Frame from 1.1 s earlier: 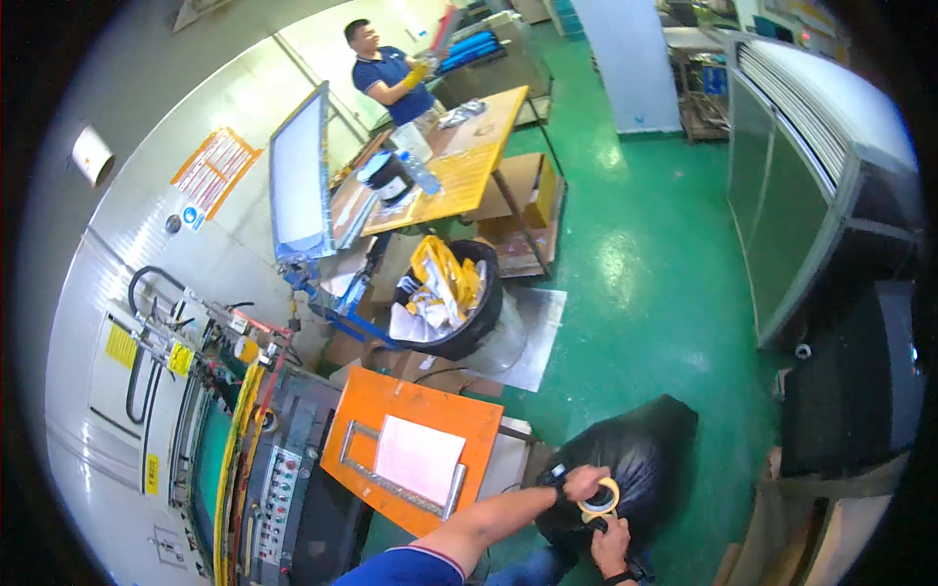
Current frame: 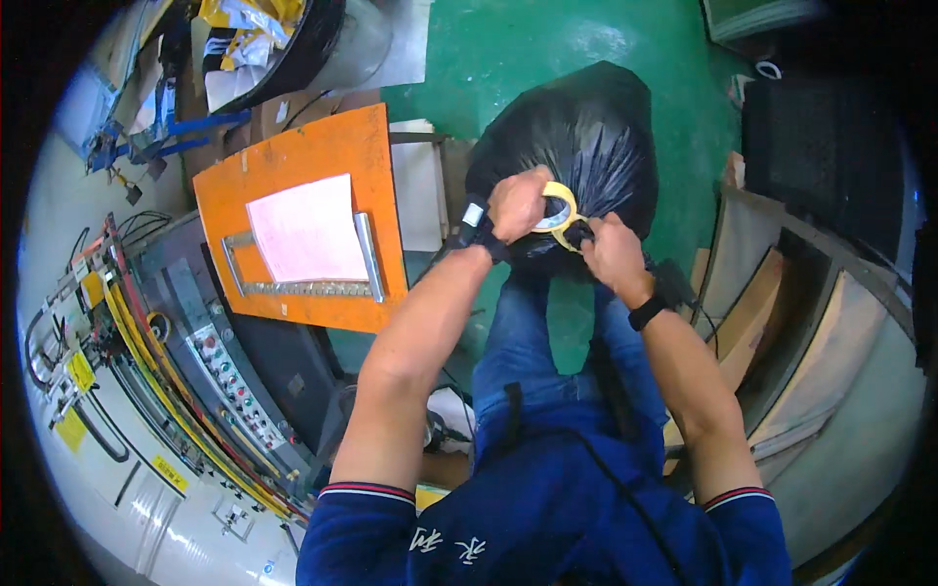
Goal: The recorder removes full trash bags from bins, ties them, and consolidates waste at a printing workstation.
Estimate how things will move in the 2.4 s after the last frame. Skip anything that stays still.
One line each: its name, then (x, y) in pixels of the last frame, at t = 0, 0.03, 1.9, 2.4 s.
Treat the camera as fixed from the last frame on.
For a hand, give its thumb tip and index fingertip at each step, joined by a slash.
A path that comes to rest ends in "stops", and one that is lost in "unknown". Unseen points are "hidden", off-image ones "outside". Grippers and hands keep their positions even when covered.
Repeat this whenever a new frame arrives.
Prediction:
yellow tape roll: (551, 208) (547, 208) (592, 274) (554, 219)
full black trash bag: (566, 158) (564, 158) (592, 157) (598, 170)
left hand: (536, 195)/(542, 184) (530, 195)/(536, 184) (617, 248)/(617, 243) (542, 210)/(547, 202)
right hand: (587, 243)/(592, 225) (588, 240)/(593, 223) (549, 261)/(554, 245) (567, 275)/(574, 262)

